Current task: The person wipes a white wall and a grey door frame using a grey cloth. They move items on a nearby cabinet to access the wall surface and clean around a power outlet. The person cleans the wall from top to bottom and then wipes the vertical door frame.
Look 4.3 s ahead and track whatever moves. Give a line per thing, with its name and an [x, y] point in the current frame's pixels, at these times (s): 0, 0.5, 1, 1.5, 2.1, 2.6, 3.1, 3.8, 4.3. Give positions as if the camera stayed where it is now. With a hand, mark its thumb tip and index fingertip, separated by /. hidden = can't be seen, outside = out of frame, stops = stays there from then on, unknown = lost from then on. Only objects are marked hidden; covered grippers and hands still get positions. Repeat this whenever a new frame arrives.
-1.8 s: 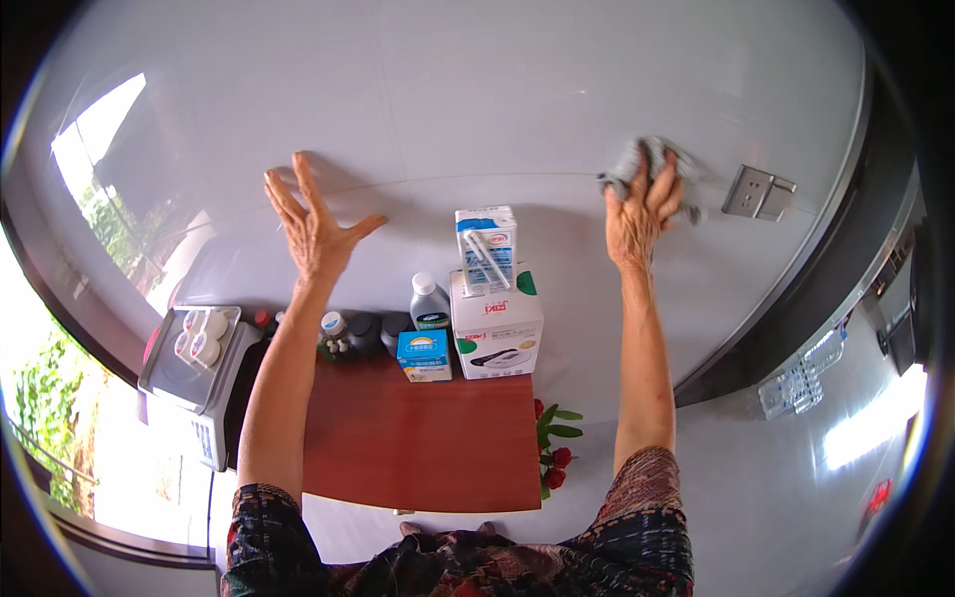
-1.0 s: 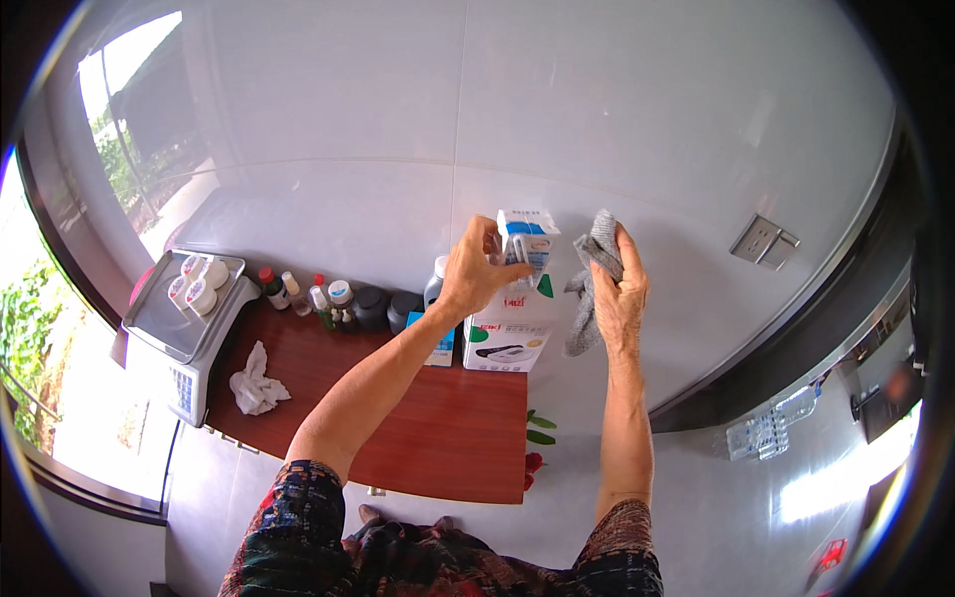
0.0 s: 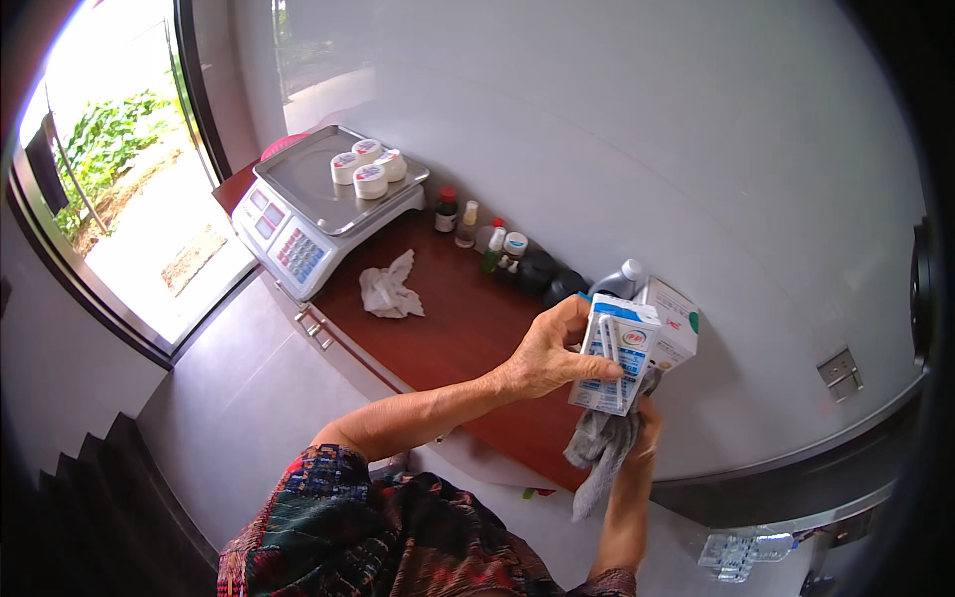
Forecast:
grey cloth: [600, 455] [540, 445] [605, 424] [530, 151] [691, 209] [760, 378] [812, 323] [717, 332] [687, 350]
small white and blue milk carton: [615, 355] [440, 257] stops
left hand: [615, 372]/[607, 327] [447, 273]/[422, 253] [439, 267]/[422, 244] [435, 270]/[423, 247] [421, 267]/[395, 221] [490, 371]/[488, 337] [493, 366]/[480, 336] [504, 368]/[490, 346] [503, 371]/[488, 349]
right hand: [634, 391]/[611, 369] [564, 432]/[555, 417] [634, 416]/[644, 391] [535, 174]/[540, 130] [691, 218]/[696, 187] [754, 385]/[778, 389] [811, 322]/[843, 328] [714, 336]/[716, 321] [666, 357]/[664, 342]

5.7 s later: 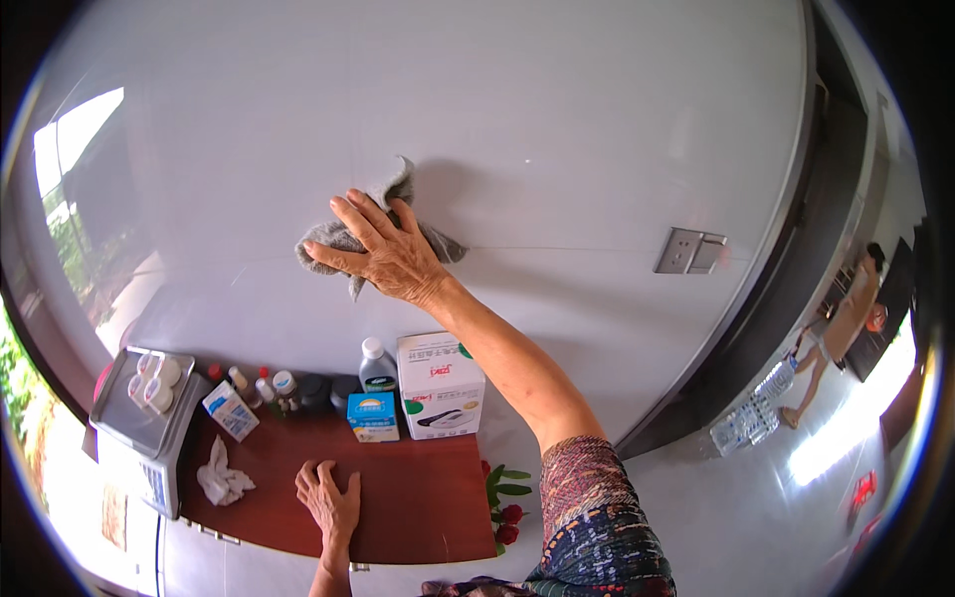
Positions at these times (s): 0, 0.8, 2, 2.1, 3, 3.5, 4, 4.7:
grey cloth: [376, 233] [691, 160] [600, 436] [595, 441] [648, 453] [670, 407] [779, 240] [560, 184]
left hand: [356, 480]/[332, 467] [331, 492]/[313, 481] [560, 453]/[562, 450] [548, 455]/[550, 456] [581, 449]/[597, 442] [663, 391]/[652, 386] [636, 299]/[602, 280] [601, 274]/[570, 250]
right hand: [359, 245]/[313, 245] [683, 179]/[696, 143] [642, 369]/[628, 390] [646, 371]/[632, 389] [733, 421]/[704, 409] [709, 421]/[709, 362] [767, 248]/[791, 231] [551, 218]/[534, 194]

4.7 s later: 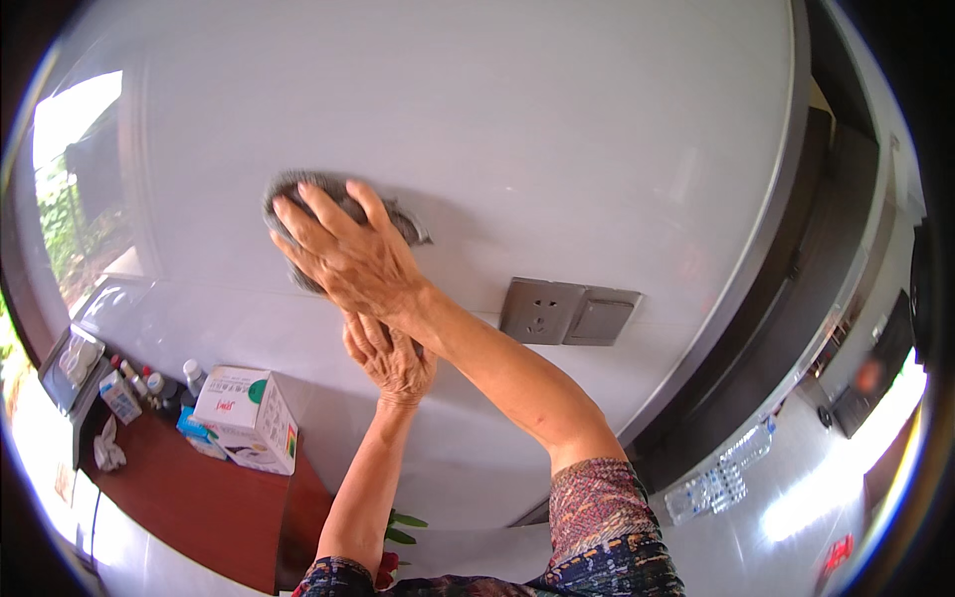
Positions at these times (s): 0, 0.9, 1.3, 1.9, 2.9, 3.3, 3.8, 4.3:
grey cloth: [328, 216] [702, 274] [633, 363] [690, 293] [640, 260] [487, 251] [627, 296] [613, 364]
right hand: [311, 260]/[284, 232] [676, 265]/[717, 247] [599, 376]/[629, 342] [674, 289]/[698, 268] [629, 283]/[636, 245] [485, 286]/[456, 289] [635, 310]/[622, 286] [603, 368]/[634, 349]

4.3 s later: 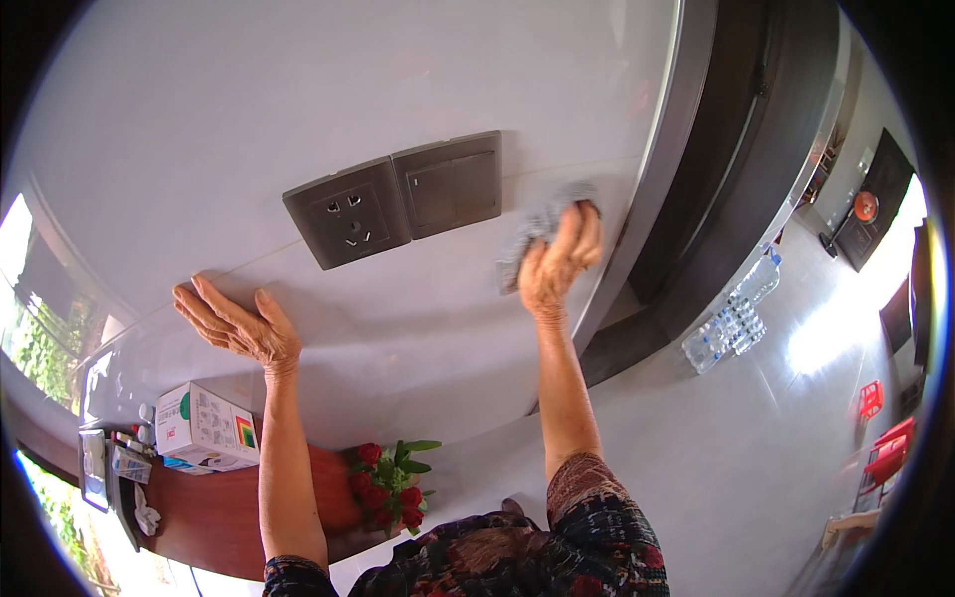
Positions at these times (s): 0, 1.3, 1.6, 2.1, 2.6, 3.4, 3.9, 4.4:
grey cloth: [546, 233] [433, 273] [595, 233] [401, 296] [217, 290] [314, 339] [199, 276] [298, 393]
left hand: [258, 290]/[196, 280] [302, 286]/[210, 271] [303, 288]/[209, 276] [299, 323]/[228, 295] [295, 481]/[284, 474] [292, 511]/[251, 487] stops
right hand: [537, 239]/[568, 207] [430, 301]/[410, 285] [576, 249]/[606, 213] [393, 312]/[380, 296] [226, 323]/[192, 321] [330, 355]/[292, 364] [202, 296]/[171, 299] [307, 409]/[280, 410]

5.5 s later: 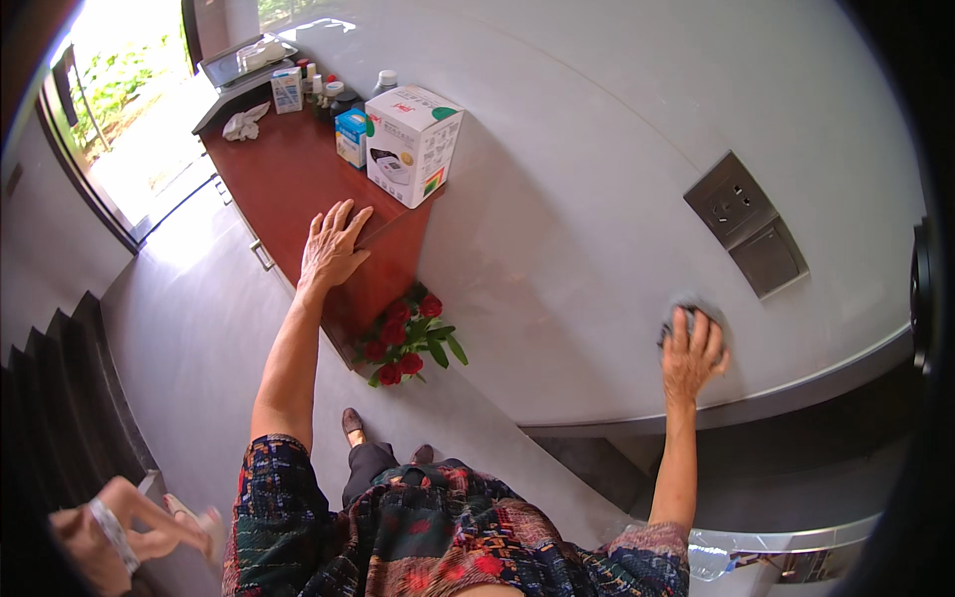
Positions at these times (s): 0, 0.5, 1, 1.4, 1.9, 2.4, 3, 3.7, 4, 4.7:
grey cloth: [691, 324] [578, 301] [459, 231] [533, 322] [581, 362] [495, 225] [668, 397] [601, 209] [488, 213] [703, 317]
right hand: [676, 328]/[678, 310] [568, 316]/[554, 298] [452, 251]/[440, 234] [531, 341]/[523, 329] [566, 374]/[561, 366] [489, 254]/[473, 235] [653, 404]/[643, 390] [576, 220]/[576, 193] [480, 229]/[465, 210] [683, 324]/[689, 297]

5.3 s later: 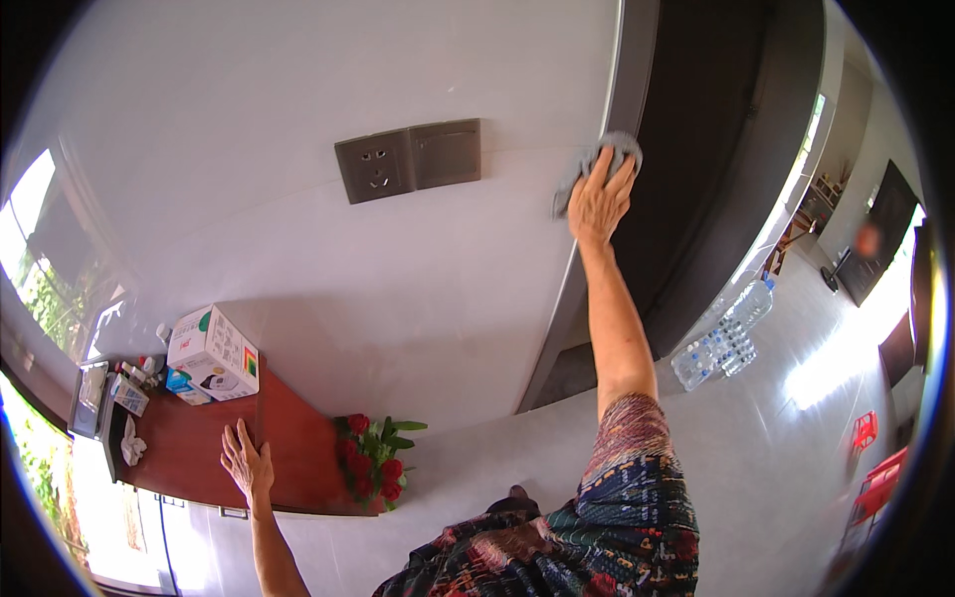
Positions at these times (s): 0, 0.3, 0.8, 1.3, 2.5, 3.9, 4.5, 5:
grey cloth: [603, 164] [591, 235] [586, 59] [498, 217] [457, 231] [510, 270] [408, 291] [314, 355]
left hand: [265, 448]/[238, 420] [263, 450]/[235, 420] [401, 410]/[372, 386] [515, 454]/[498, 443] [409, 484]/[393, 473] [284, 479]/[245, 458] [272, 466]/[243, 446] [276, 465]/[245, 447]
right hand: [588, 179]/[610, 149] [576, 245]/[601, 220] [555, 81]/[554, 41] [495, 244]/[477, 231] [452, 257]/[427, 240] [519, 281]/[489, 288] [412, 302]/[384, 309] [321, 372]/[303, 374]

